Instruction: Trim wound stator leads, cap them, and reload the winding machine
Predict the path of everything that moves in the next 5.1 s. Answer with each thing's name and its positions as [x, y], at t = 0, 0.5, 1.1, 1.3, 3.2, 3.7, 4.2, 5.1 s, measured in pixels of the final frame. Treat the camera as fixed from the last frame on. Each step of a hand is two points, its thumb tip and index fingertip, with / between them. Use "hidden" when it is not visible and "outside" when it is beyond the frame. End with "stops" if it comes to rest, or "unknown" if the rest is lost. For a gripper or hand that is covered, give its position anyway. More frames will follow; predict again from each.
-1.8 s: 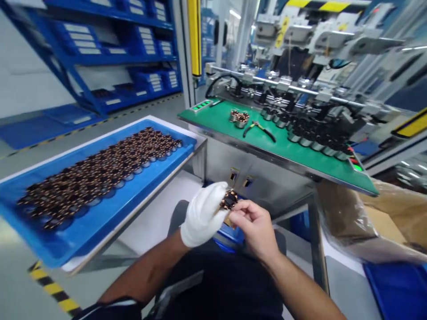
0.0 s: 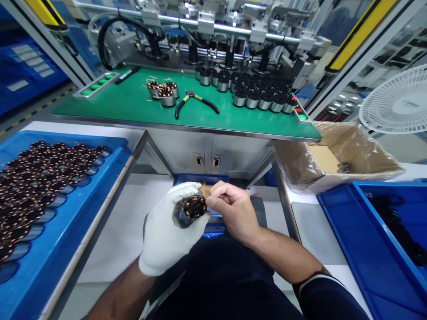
copper-wound stator: [194, 207] [200, 210] [191, 205] [191, 208] [200, 215] [197, 212] [202, 213] [203, 225]
left hand: [204, 207]/[196, 189] [205, 213]/[196, 186] [201, 209]/[193, 191] [202, 210]/[194, 192] [216, 221]/[218, 207] [210, 210]/[205, 197] unknown
right hand: [204, 203]/[213, 205] [211, 187]/[216, 195] [208, 201]/[212, 206] [204, 202]/[206, 206] [218, 228]/[214, 229] [217, 219]/[213, 220] [223, 214]/[219, 218] [219, 226]/[217, 229]

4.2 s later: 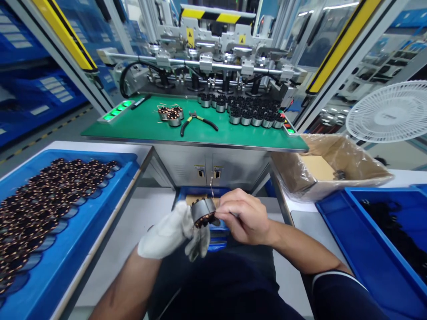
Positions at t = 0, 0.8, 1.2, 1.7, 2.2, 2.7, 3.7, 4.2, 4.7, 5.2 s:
copper-wound stator: [204, 212] [204, 224] [190, 222] [179, 210] [181, 210] [199, 213] [151, 204] [165, 202] [177, 203] [178, 204]
cutting pliers with black and green handles: [195, 121] [195, 121] [195, 121] [195, 121] [195, 121] [195, 121] [215, 155] [227, 176] [216, 226] [215, 226]
right hand: [220, 213]/[217, 216] [218, 223]/[215, 226] [211, 206]/[208, 211] [200, 199]/[196, 204] [189, 209]/[192, 211] [189, 194]/[201, 203] [176, 129]/[195, 116] [234, 192]/[220, 168] [229, 248]/[206, 214] [227, 245]/[204, 216]

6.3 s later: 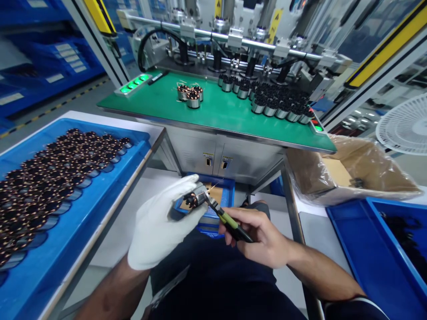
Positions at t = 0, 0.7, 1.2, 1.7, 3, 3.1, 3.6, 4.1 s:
copper-wound stator: [195, 197] [109, 201] [88, 173] hidden hidden hidden hidden hidden
copper-wound stator: [193, 99] [193, 99] [193, 99] [193, 99] [218, 151] [205, 162] [209, 171] [212, 185]
cutting pliers with black and green handles: [228, 220] [219, 209] [236, 111] [226, 109] [234, 109] stops
left hand: [201, 205]/[193, 183] [118, 205]/[106, 191] [105, 173]/[97, 168] [166, 88]/[167, 84] [210, 165]/[227, 149] [217, 171]/[218, 160] [219, 185]/[209, 177] unknown
right hand: [240, 248]/[220, 210] [230, 229]/[208, 205] [234, 116]/[235, 104] [223, 112]/[228, 112] [231, 171]/[229, 171] [235, 199]/[226, 194] [220, 211]/[220, 206] [234, 187]/[237, 197]

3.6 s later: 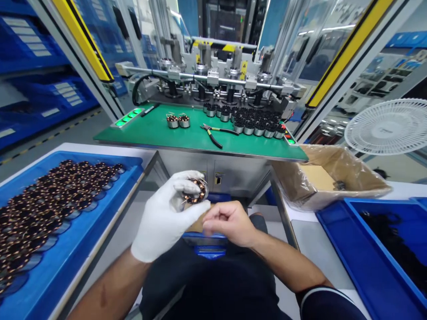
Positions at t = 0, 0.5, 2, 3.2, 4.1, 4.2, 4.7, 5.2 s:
copper-wound stator: [195, 190] [197, 203] [198, 208] [200, 218] [205, 223] [203, 220] [200, 216] [205, 218]
right hand: [205, 225]/[207, 221] [216, 202]/[220, 211] [214, 204]/[216, 208] [220, 212]/[216, 208] [215, 237]/[213, 231] [214, 231]/[213, 227] [216, 225]/[215, 224] [222, 217]/[220, 221]

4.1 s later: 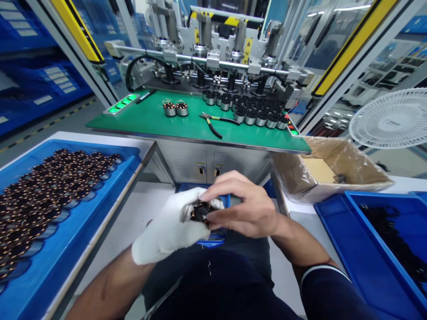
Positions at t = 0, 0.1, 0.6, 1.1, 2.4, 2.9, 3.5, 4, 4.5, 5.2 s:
copper-wound stator: [202, 213] [199, 210] [196, 207] [202, 208] [188, 206] [205, 241] [178, 217] [184, 207] [170, 200] [169, 192]
cutting pliers with black and green handles: [215, 123] [215, 123] [215, 123] [215, 123] [215, 123] [215, 123] [215, 123] [215, 123] [210, 122] [216, 222]
left hand: [212, 218]/[213, 212] [211, 214]/[214, 205] [207, 205]/[203, 193] [185, 188]/[201, 214] [181, 228]/[193, 201] [180, 201]/[201, 234] [193, 245]/[183, 201] [192, 218]/[179, 191] [177, 206]/[164, 187] [168, 190]/[164, 181]
right hand: [212, 228]/[209, 222] [210, 222]/[210, 218] [213, 216]/[212, 215] [219, 207]/[217, 211] [207, 207]/[200, 209] unknown

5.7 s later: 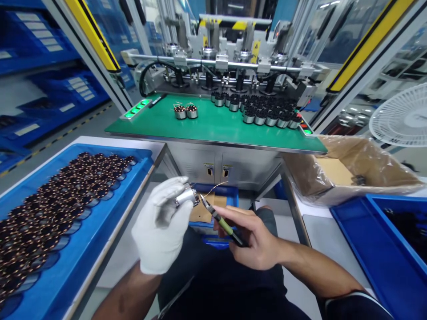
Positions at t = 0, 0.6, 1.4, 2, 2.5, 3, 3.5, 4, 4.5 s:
copper-wound stator: [187, 197] [190, 197] [190, 204] [192, 203] [97, 213] [87, 203] hidden hidden hidden
copper-wound stator: [180, 112] [180, 112] [180, 112] [180, 112] [180, 112] [180, 112] [180, 112] [160, 112] [193, 166]
cutting pliers with black and green handles: [225, 225] [230, 226] [223, 222] [220, 212] [221, 185] [223, 126] [212, 119] [215, 116] [223, 113]
left hand: [188, 200]/[183, 189] [195, 207]/[182, 186] [197, 213]/[187, 191] [198, 209]/[190, 192] [111, 214]/[100, 203] [97, 199]/[86, 196] [181, 115]/[176, 107] [174, 116]/[167, 117] [189, 180]/[195, 167]
right hand: [233, 244]/[213, 208] [243, 254]/[220, 209] [237, 250]/[214, 207] [230, 236]/[211, 198] [231, 193]/[213, 172] [220, 129]/[222, 125] [210, 122]/[216, 124] [211, 119]/[214, 121] [208, 189]/[211, 174]

